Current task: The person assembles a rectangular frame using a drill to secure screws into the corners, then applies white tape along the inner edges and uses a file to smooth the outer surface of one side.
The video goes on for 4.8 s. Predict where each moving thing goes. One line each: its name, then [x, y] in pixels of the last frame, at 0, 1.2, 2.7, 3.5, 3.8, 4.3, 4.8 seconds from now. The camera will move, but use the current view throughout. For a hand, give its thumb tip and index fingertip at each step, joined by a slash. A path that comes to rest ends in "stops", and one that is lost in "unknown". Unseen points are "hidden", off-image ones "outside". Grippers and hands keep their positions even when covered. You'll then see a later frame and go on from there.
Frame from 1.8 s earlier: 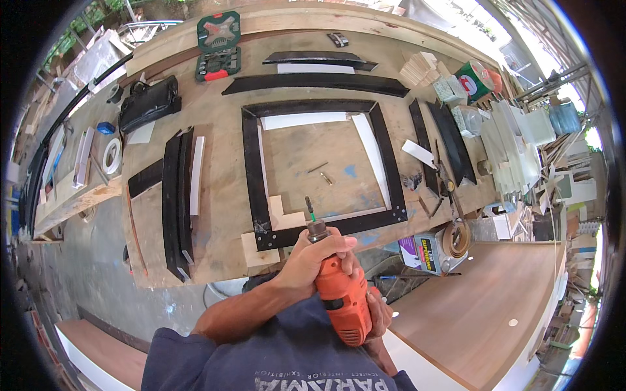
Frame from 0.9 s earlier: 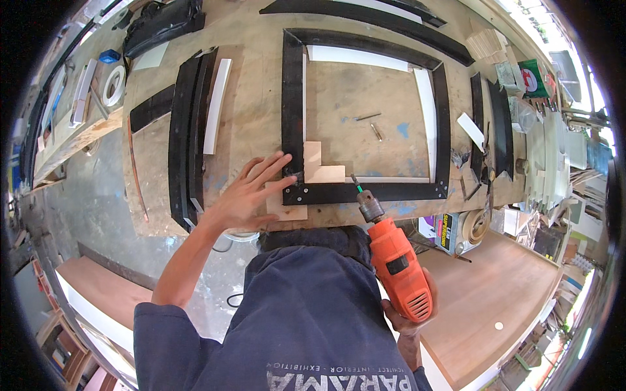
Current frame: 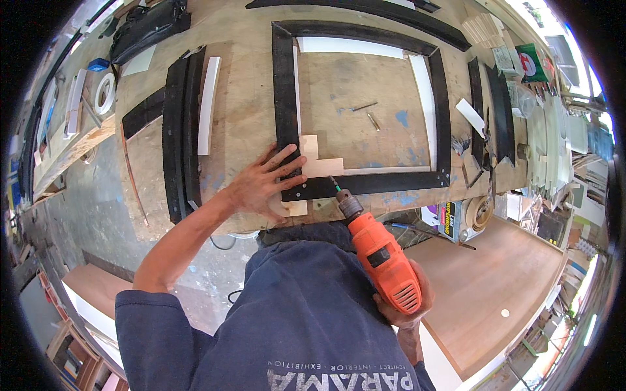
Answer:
orange electric drill: [380, 257] [376, 254] [381, 267] [385, 269] [384, 272] [377, 291] [369, 285]
small metal screw: hidden hidden hidden hidden [339, 93] [309, 212] [286, 212]
left hand: [281, 219]/[305, 177] [279, 219]/[306, 179] [291, 175]/[298, 143] [333, 109]/[341, 106] [337, 100]/[344, 92] [304, 214]/[307, 201] [290, 213]/[294, 202]
right hand: [375, 297]/[409, 262] [374, 292]/[405, 258] [376, 303]/[410, 274] [375, 303]/[412, 276] [378, 312]/[412, 280] [399, 316]/[416, 287] [390, 315]/[407, 278]

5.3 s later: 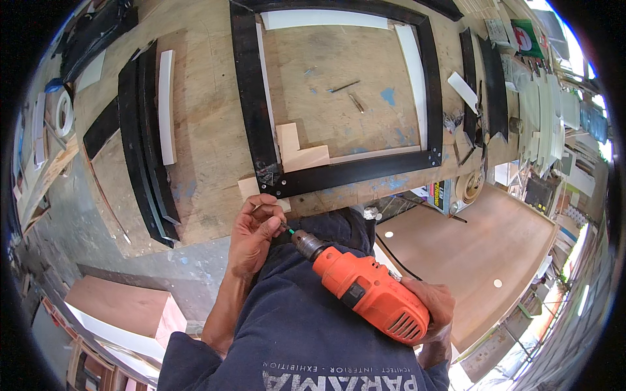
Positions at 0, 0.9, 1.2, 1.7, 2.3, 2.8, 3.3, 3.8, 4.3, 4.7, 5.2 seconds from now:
orange electric drill: [364, 288] [350, 260] [345, 254] [337, 249] [326, 248] [327, 246] [327, 243] [324, 241] [323, 239] [320, 241] [367, 263]
small metal screw: [280, 223] [292, 198] [292, 194] [293, 193] [282, 181] [281, 181] [281, 181] [280, 180] [278, 180] stops
left hand: [276, 219]/[273, 200] [285, 200]/[296, 190] [285, 197]/[295, 186] [283, 195]/[296, 188] [291, 205]/[296, 159] [291, 207]/[298, 161] [291, 206]/[297, 158] [290, 208]/[295, 158] [294, 206]/[295, 159] [292, 201]/[295, 157] [296, 196]/[295, 155]
right hand: [387, 319]/[402, 282] [373, 307]/[390, 248] [368, 307]/[385, 237] [365, 304]/[375, 233] [355, 306]/[359, 231] [351, 303]/[360, 224] [353, 299]/[360, 222] [354, 293]/[354, 220] [357, 288]/[353, 215] [368, 275]/[348, 217] [392, 316]/[411, 257]

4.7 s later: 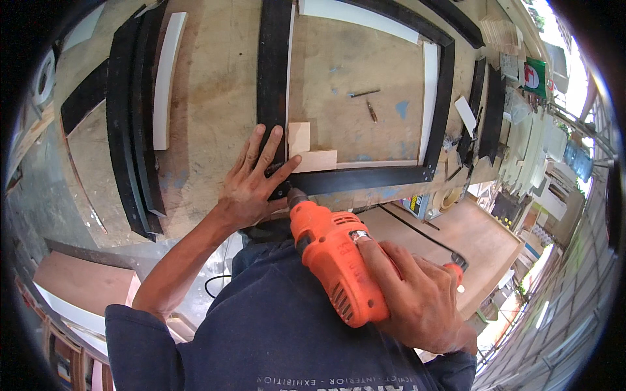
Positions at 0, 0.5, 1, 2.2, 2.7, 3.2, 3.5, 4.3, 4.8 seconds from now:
orange electric drill: [335, 256] [373, 277] [398, 265] [395, 252] [392, 252] [392, 255] [391, 258] [380, 260] [377, 263]
left hand: [288, 200]/[301, 157] [292, 196]/[300, 154] [275, 182]/[271, 141] [244, 141]/[244, 140] [249, 151]/[262, 145] [231, 173]/[238, 152] [229, 233]/[275, 179] [236, 214]/[284, 158] [244, 216]/[289, 159]
right hand: [375, 289]/[369, 239] [388, 323]/[416, 277] [400, 297]/[428, 265] [404, 285]/[418, 243] [402, 289]/[419, 245] [399, 293]/[424, 250] [397, 294]/[424, 255] [384, 294]/[408, 259] [378, 295]/[403, 261]

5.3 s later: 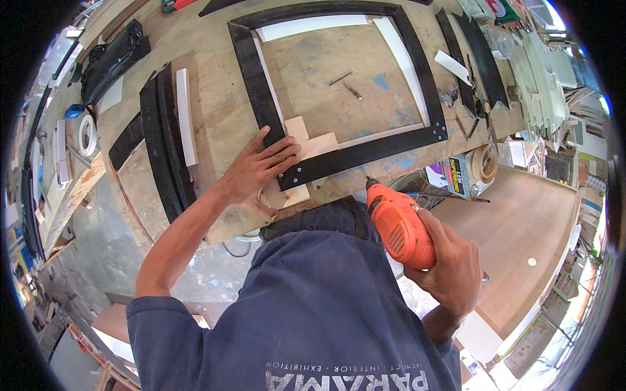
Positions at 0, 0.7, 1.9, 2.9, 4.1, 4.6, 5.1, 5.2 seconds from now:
orange electric drill: [398, 225] [400, 220] [398, 219] [383, 253] [396, 244] [377, 221] [365, 214] [366, 214]
left hand: [274, 211]/[301, 153] [271, 215]/[299, 140] [288, 75]/[292, 70] [273, 168]/[285, 173] [302, 202]/[282, 176] [293, 209]/[294, 148] [286, 216]/[299, 150] [287, 214]/[300, 152]
right hand: [408, 263]/[421, 210] [415, 260]/[422, 205] [396, 235]/[404, 209] [413, 299]/[430, 248] [418, 290]/[446, 232] [406, 266]/[417, 204] [396, 262]/[404, 190] [396, 260]/[403, 191]

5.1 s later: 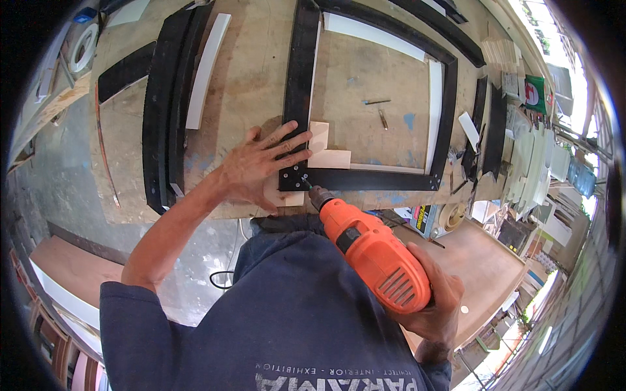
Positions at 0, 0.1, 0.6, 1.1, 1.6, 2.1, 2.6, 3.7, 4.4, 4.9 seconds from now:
orange electric drill: [368, 249] [368, 249] [363, 238] [359, 232] [357, 232] [350, 229] stops
right hand: [381, 296]/[412, 244] [381, 294]/[411, 244] [377, 283]/[403, 232] [373, 282]/[398, 225] [372, 284]/[398, 224] [369, 279]/[389, 211] [367, 285]/[389, 213] [367, 282]/[386, 215] [368, 279]/[385, 209] [368, 278]/[387, 209]

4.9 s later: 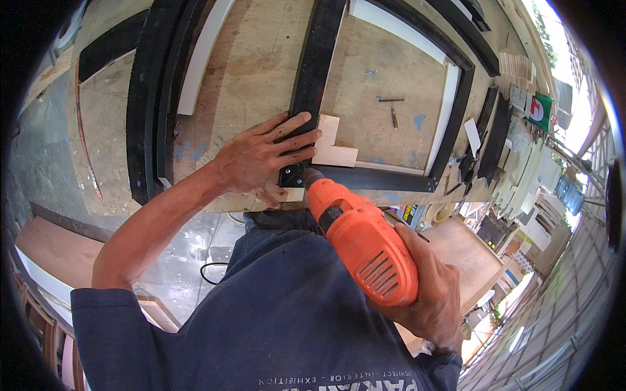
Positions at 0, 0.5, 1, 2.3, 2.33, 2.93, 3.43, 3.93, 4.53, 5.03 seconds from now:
orange electric drill: [358, 236] [358, 234] [357, 234] [399, 257] [399, 256] [412, 254] [413, 251] [412, 251] [404, 263] [370, 284]
small metal screw: hidden hidden hidden hidden hidden hidden hidden hidden [343, 73] [290, 199]
left hand: [265, 208]/[310, 152] [266, 209]/[310, 153] [272, 206]/[311, 150] [287, 146]/[306, 118] [285, 146]/[305, 119] [278, 156]/[292, 118] [276, 156]/[293, 121] [324, 85]/[326, 70] [341, 82]/[338, 76] [279, 198]/[285, 197]
right hand: [371, 288]/[400, 226] [374, 286]/[400, 220] [376, 282]/[394, 217] [396, 289]/[423, 257] [397, 289]/[423, 256] [408, 282]/[432, 248] [410, 280]/[432, 245] [408, 281]/[431, 245] [401, 295]/[426, 262] [379, 315]/[412, 281]

